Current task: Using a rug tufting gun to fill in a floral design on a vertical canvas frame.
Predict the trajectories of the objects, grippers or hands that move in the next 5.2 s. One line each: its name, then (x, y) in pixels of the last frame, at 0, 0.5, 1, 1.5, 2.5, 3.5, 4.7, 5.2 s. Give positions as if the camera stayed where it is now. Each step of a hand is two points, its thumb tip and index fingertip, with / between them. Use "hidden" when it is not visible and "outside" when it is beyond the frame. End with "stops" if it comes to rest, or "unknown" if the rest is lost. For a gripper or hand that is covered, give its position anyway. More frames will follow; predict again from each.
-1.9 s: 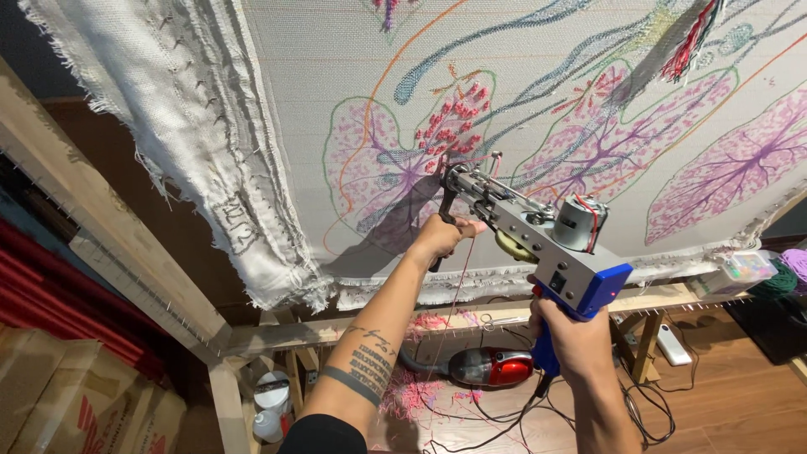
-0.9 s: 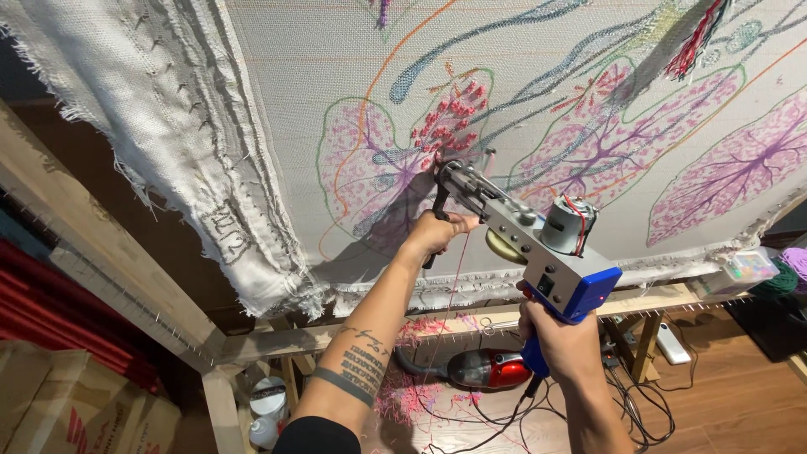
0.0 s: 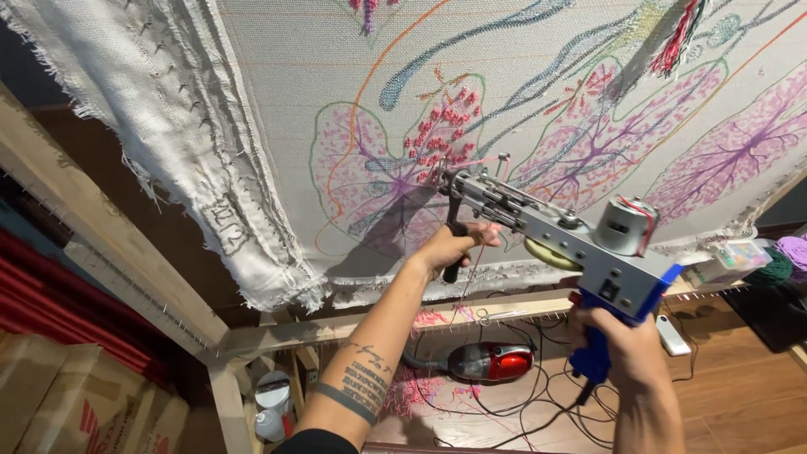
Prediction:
silver and blue tufting gun: (580, 250) (601, 263) (594, 267) (586, 263) (583, 269) (535, 235) (585, 248) (630, 246)
left hand: (493, 232)/(498, 231) (503, 246)/(503, 247) (498, 259)/(495, 260) (486, 260)/(490, 265) (498, 249)/(495, 250) (472, 223)/(472, 224) (503, 237)/(502, 238) (522, 225)/(508, 228)
right hand: (584, 318)/(583, 294) (609, 335)/(605, 295) (603, 336)/(594, 302) (595, 336)/(591, 305) (591, 339)/(588, 297) (535, 294)/(535, 268) (593, 321)/(593, 289) (631, 333)/(612, 284)

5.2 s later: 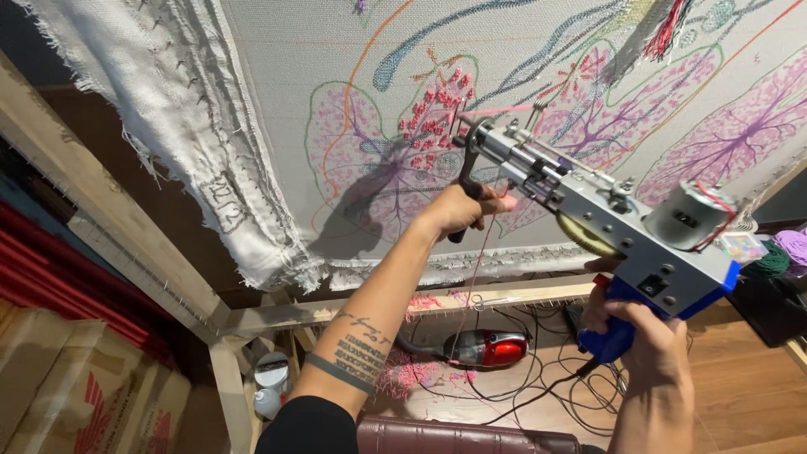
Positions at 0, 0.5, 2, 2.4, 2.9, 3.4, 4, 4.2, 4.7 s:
silver and blue tufting gun: (615, 227) (624, 244) (565, 234) (526, 221) (521, 223) (557, 221) (609, 240) (613, 245) (605, 252)
left hand: (513, 208)/(500, 211) (512, 219)/(516, 220) (488, 237)/(486, 237) (472, 209)/(469, 208) (468, 208)/(462, 204) (482, 209)/(486, 208) (508, 227)/(508, 232) (511, 233)/(508, 236) (504, 230)/(509, 236)
right hand: (612, 310)/(595, 264) (627, 324)/(605, 284) (570, 298)/(559, 272) (517, 273)/(518, 263) (510, 277)/(508, 263) (559, 286)/(549, 252) (615, 311)/(593, 273) (619, 319)/(597, 276) (616, 329)/(602, 282)

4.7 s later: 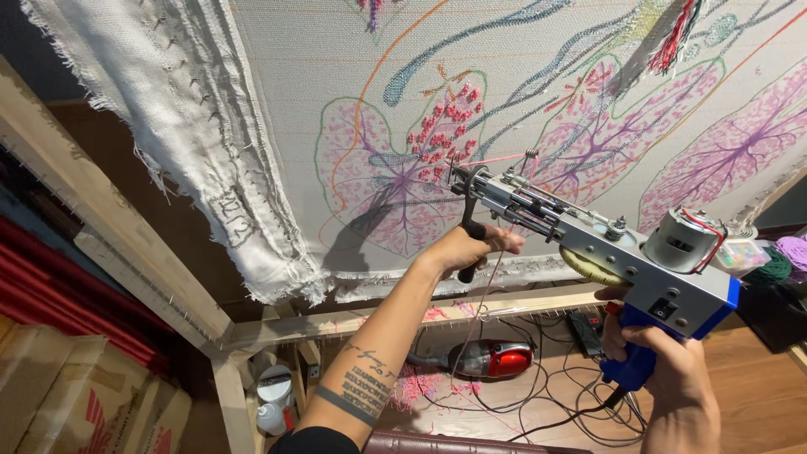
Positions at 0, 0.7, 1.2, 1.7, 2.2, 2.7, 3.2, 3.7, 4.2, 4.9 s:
silver and blue tufting gun: (618, 259) (617, 259) (617, 254) (601, 257) (580, 243) (521, 229) (517, 229) (569, 231) (618, 249) (642, 254)
left hand: (517, 238)/(520, 244) (508, 263)/(504, 262) (513, 237)/(513, 244) (511, 249)/(510, 254) (504, 234)/(501, 241) (475, 212)/(472, 212) (470, 214)/(469, 215) (490, 213)/(496, 220) (516, 224)/(519, 227) (440, 176)/(435, 171)
right hand: (633, 335)/(616, 288) (631, 334)/(608, 299) (631, 329)/(623, 294) (615, 331)/(598, 293) (592, 310)/(579, 280) (529, 281)/(538, 275) (527, 287)/(536, 275) (576, 292)/(581, 254) (633, 319)/(622, 276) (639, 331)/(633, 285)

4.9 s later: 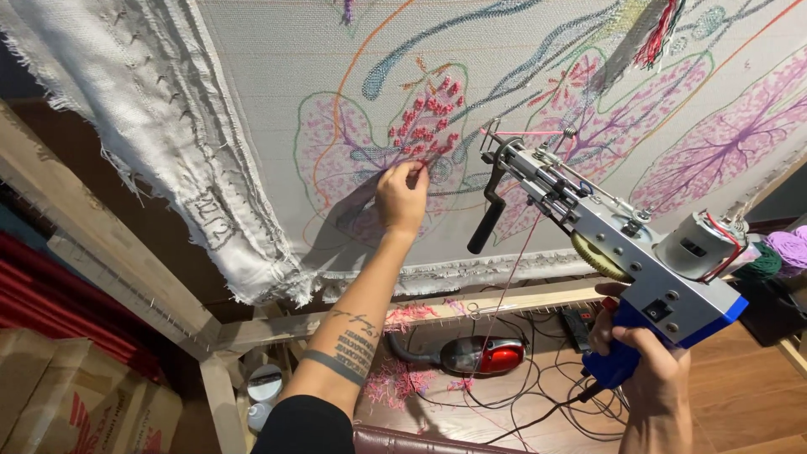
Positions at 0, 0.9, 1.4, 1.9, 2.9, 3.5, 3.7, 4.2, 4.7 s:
silver and blue tufting gun: (627, 255) (585, 269) (579, 283) (583, 286) (557, 262) (513, 227) (509, 225) (520, 228) (596, 249)
left hand: (423, 173)/(418, 168) (480, 236)/(484, 225) (485, 259)/(486, 265) (488, 271)/(484, 273) (479, 230)/(477, 242) (459, 209)/(458, 214) (456, 208)/(456, 209) (465, 208)/(462, 202) (497, 233)/(510, 231)
right hand: (622, 335)/(618, 286) (596, 350)/(588, 304) (593, 358)/(569, 320) (597, 363)/(574, 325) (560, 329)/(557, 292) (513, 295)/(520, 288) (511, 292)/(514, 290) (517, 296)/(520, 301) (610, 325)/(598, 297)

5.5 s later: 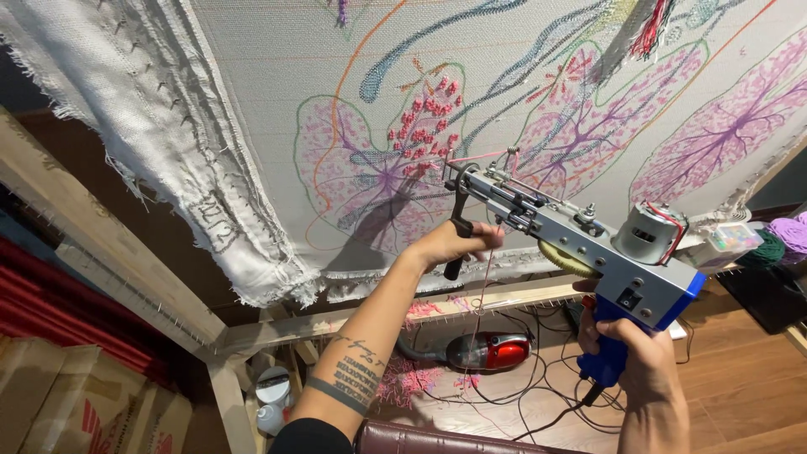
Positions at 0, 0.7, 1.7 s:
silver and blue tufting gun: (590, 256) (610, 259) (585, 260)
left hand: (500, 242)/(502, 242) (453, 193)/(444, 211) (450, 214)/(446, 237)
right hand: (606, 328)/(596, 283) (619, 335)/(610, 305) (599, 336)/(592, 293)

